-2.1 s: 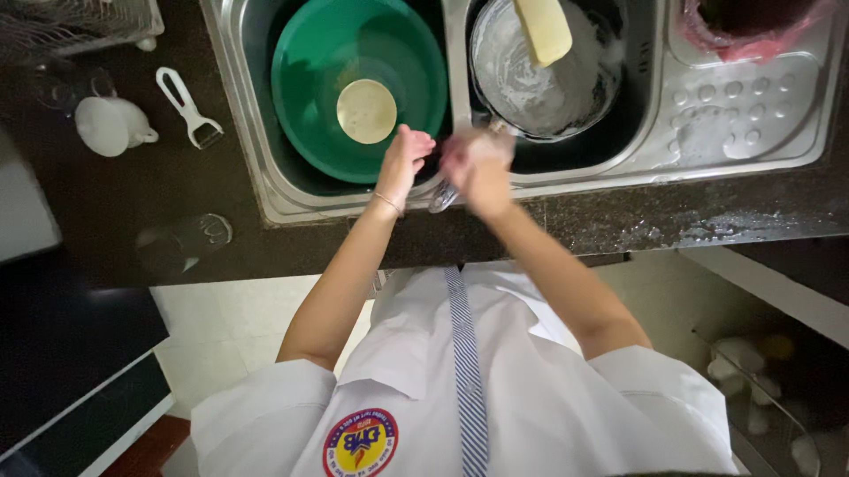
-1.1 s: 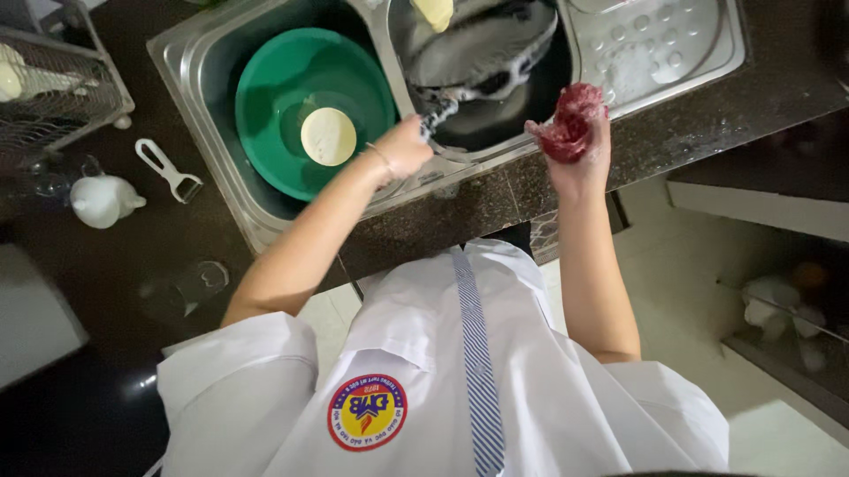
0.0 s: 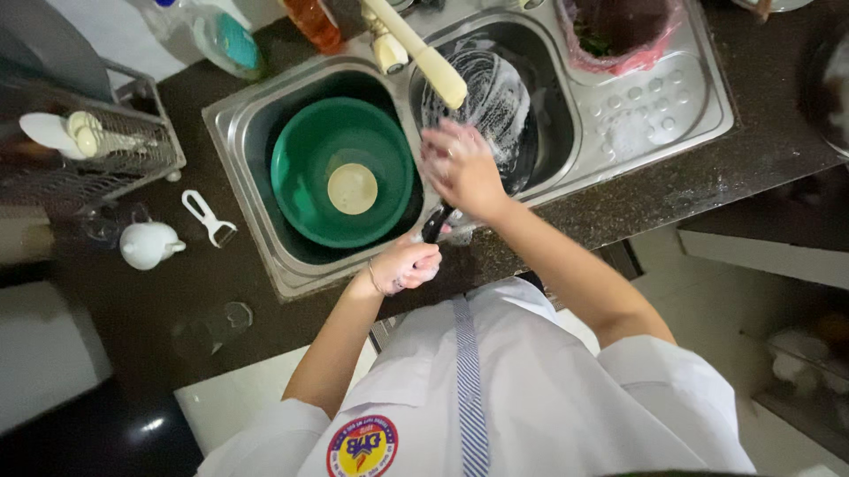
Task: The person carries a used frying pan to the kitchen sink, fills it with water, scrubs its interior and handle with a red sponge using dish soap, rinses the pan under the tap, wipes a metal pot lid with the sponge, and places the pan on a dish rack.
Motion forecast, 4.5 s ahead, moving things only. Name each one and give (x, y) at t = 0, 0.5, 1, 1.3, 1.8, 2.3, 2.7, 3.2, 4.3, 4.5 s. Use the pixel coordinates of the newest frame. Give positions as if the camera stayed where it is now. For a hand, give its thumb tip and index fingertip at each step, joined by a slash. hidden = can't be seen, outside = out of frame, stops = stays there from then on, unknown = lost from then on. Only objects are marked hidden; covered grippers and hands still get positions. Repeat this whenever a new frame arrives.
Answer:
frying pan with black handle: (478, 113) (464, 99) (471, 97) (487, 111) (512, 102) (483, 132) (481, 116) (470, 84) stops
red mesh sponge: (444, 143) (532, 109) (476, 104) (541, 125) (495, 188) (614, 119) (605, 119) (605, 119) (607, 113) (609, 96)
metal pot lid with black knob: hidden outside outside outside outside outside outside outside (524, 131) (502, 141)
left hand: (434, 253)/(449, 233) (426, 257)/(436, 241) (434, 244)/(439, 237) (435, 266)/(439, 253) (418, 236)/(414, 222) (374, 195)/(372, 190) (358, 179)/(354, 173) (414, 184)/(409, 154) (448, 194)/(413, 158) (435, 191)/(402, 162)
right hand: (432, 165)/(435, 159) (543, 80)/(542, 72) (476, 110)/(472, 88) (553, 95)/(542, 93) (496, 166)/(478, 171) (664, 96)/(638, 98) outside outside (598, 127)/(616, 107) (618, 80)/(624, 80)

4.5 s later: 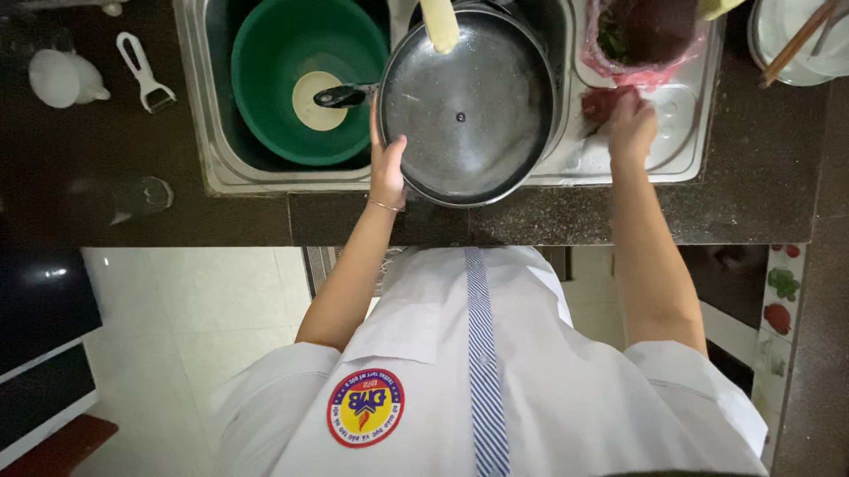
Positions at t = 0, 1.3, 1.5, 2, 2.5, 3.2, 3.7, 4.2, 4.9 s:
red mesh sponge: (608, 103) (491, 50) (466, 164) (491, 161) (514, 169) (548, 123) (620, 40) outside (628, 120)
metal pot lid with black knob: (466, 109) (500, 135) (465, 113) (470, 121) (490, 134) (567, 162) (611, 105) (635, 147) (575, 186)
left hand: (404, 136)/(381, 93) (440, 121)/(431, 88) (418, 112)/(407, 80) (413, 112)/(402, 78) (419, 110)/(412, 76) (463, 112)/(484, 68) (437, 50)/outside outside (459, 129)/(466, 65)
right hand: (621, 91)/(627, 93) (488, 81)/(492, 76) (479, 160)/(483, 155) (493, 160)/(500, 151) (508, 156)/(521, 142) (549, 97)/(549, 83) (648, 17)/(658, 36) outside (636, 108)/(640, 109)

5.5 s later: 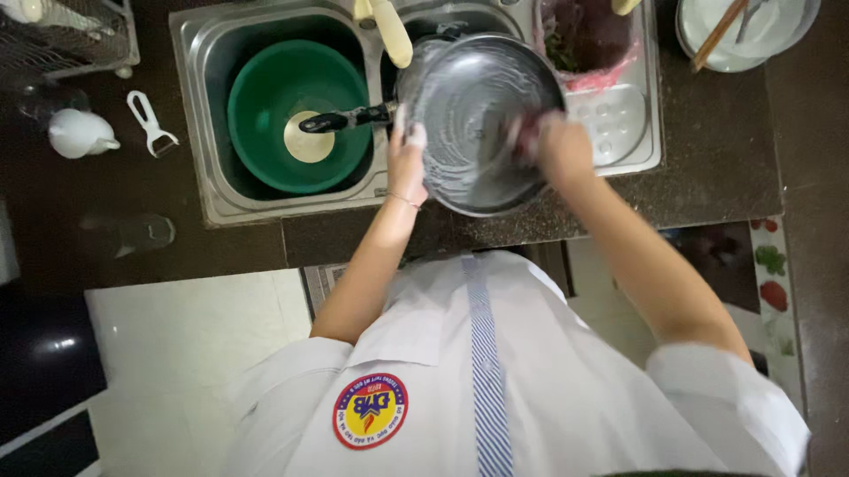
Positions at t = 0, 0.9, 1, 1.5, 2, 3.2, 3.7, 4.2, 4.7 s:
red mesh sponge: (525, 135) (463, 176) (471, 178) (531, 130) (475, 70) (501, 14) (557, 62) (509, 52) (615, 173)
metal pot lid with black knob: (484, 126) (477, 106) (478, 103) (510, 118) (513, 59) (498, 84) (486, 70) (475, 110) (446, 93)
left hand: (422, 124)/(411, 100) (421, 102)/(409, 73) (431, 95)/(415, 64) (468, 152)/(458, 142) (447, 84)/(463, 80) (418, 87)/(434, 100) (384, 74)/(409, 70) (468, 111)/(454, 117) (438, 152)/(439, 150)
right hand: (506, 138)/(521, 138) (465, 200)/(467, 175) (474, 188)/(466, 172) (527, 149)/(518, 129) (478, 104)/(497, 56) (489, 72)/(482, 62) (562, 78)/(552, 50) (511, 68)/(503, 52) (631, 155)/(622, 159)

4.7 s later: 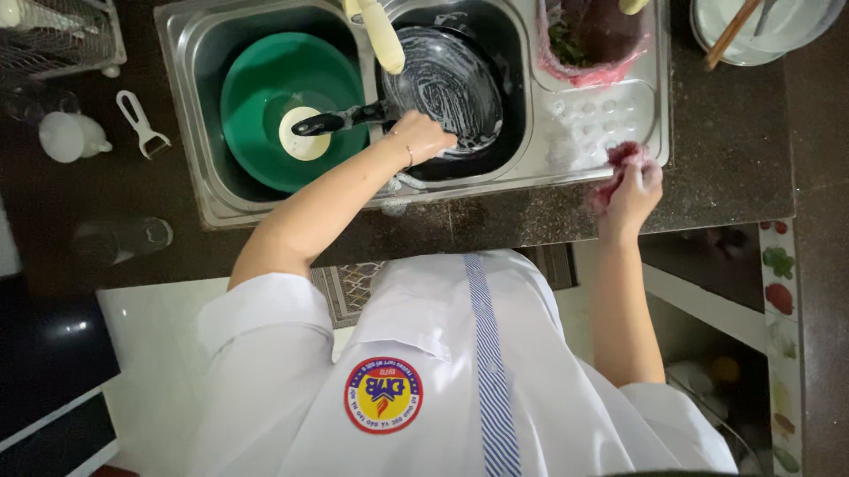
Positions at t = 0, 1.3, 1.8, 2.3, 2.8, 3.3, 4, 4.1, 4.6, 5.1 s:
red mesh sponge: (620, 172) (594, 145) stops
metal pot lid with black knob: (444, 90) (447, 80) (447, 80) (447, 80) (447, 80) (447, 80) (447, 80) (447, 80) (438, 94) (449, 117)
left hand: (438, 147)/(439, 145) (390, 26)/(405, 30) (409, 92)/(412, 83) (412, 101)/(416, 90) (436, 79)/(444, 85) (432, 77)/(447, 72) (432, 66)/(433, 53) (437, 66)/(435, 50) (410, 94)/(389, 66) (383, 118)/(385, 84)
right hand: (637, 153)/(628, 157) (560, 145)/(549, 151) (399, 70)/(393, 70) (414, 95)/(414, 93) (431, 105)/(435, 96) (412, 87)/(409, 93) (385, 56)/(378, 51) (387, 50)/(379, 53) (479, 77)/(478, 102) (539, 117)/(523, 119)

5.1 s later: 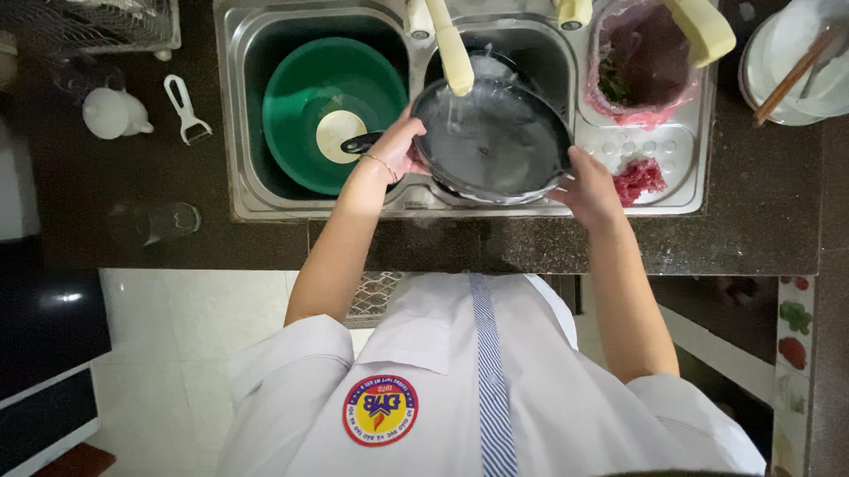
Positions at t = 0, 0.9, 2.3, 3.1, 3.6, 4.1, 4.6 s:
metal pot lid with black knob: (491, 139) (494, 78) (492, 105) (453, 116) (528, 111) (489, 102) (453, 101)
left hand: (423, 131)/(427, 97) (443, 117)/(437, 85) (430, 94)/(441, 91) (390, 122)/(408, 110) (441, 61)/(467, 71) (469, 50)/(480, 53) (457, 126)/(451, 91)
right hand: (576, 148)/(558, 148) (529, 131)/(528, 116) (441, 113)/(441, 74) (526, 101)/(506, 112) (629, 103)/(604, 108) (501, 99)/(499, 110) (458, 68)/(462, 51)

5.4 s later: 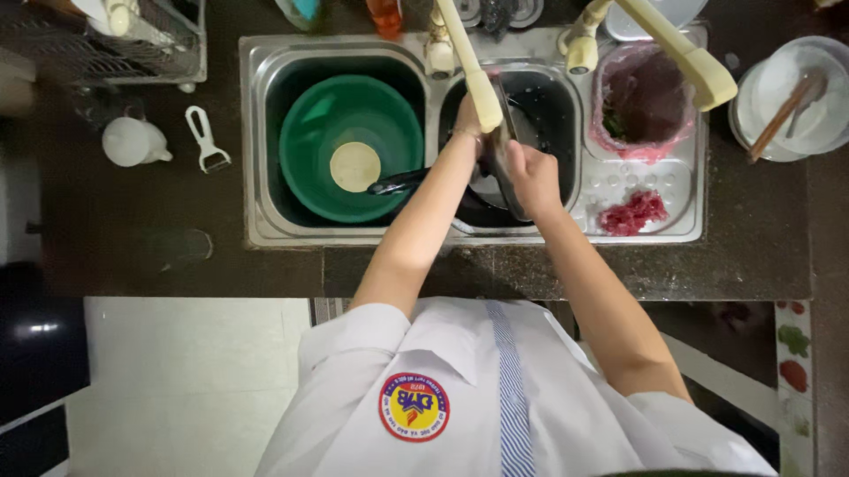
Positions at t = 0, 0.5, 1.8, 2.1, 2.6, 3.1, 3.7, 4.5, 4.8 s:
metal pot lid with black knob: (501, 146) (550, 132) (496, 114) (507, 138) (443, 140) (514, 147) (512, 149) (465, 126) (482, 147)
left hand: (495, 66)/(502, 52) (492, 103)/(519, 112) (435, 132)/(446, 126) (450, 140)/(461, 136) (381, 160)/(391, 150) (431, 135)/(445, 138) (475, 75)/(481, 66) (461, 135)/(453, 111) (467, 90)/(458, 65)
right hand: (512, 142)/(513, 165) (614, 146)/(585, 147) (469, 177)/(498, 140) (450, 125)/(457, 96) (495, 88)/(470, 123) (595, 153)/(568, 144) (561, 142)/(552, 166) (464, 100)/(470, 111) (476, 116)/(486, 135)

